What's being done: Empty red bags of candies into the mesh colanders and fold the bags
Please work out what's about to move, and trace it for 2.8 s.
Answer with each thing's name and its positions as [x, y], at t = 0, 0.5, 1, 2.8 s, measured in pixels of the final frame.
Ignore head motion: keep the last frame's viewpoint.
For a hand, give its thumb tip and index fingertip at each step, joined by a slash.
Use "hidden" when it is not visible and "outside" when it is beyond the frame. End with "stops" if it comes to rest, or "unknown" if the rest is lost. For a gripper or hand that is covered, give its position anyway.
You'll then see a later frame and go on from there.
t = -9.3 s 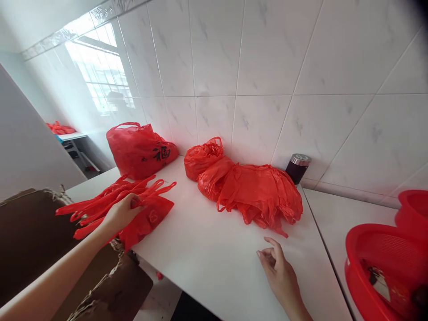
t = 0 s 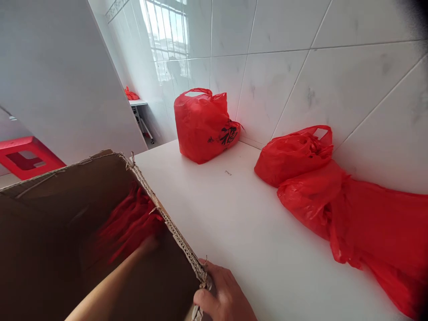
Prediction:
large cardboard box: [100, 245] [154, 224] hidden hidden
right hand: [201, 297]/[197, 272] outside/[193, 289] outside unknown

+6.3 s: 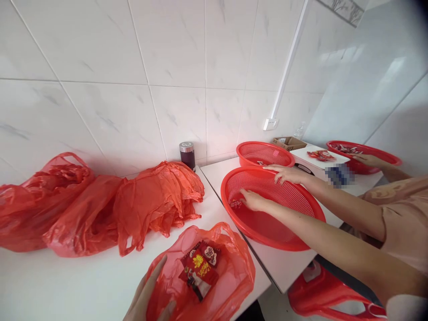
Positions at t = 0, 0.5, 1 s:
right hand: [245, 199]/[240, 195] [239, 196]/[238, 193] [228, 214]/[223, 203]

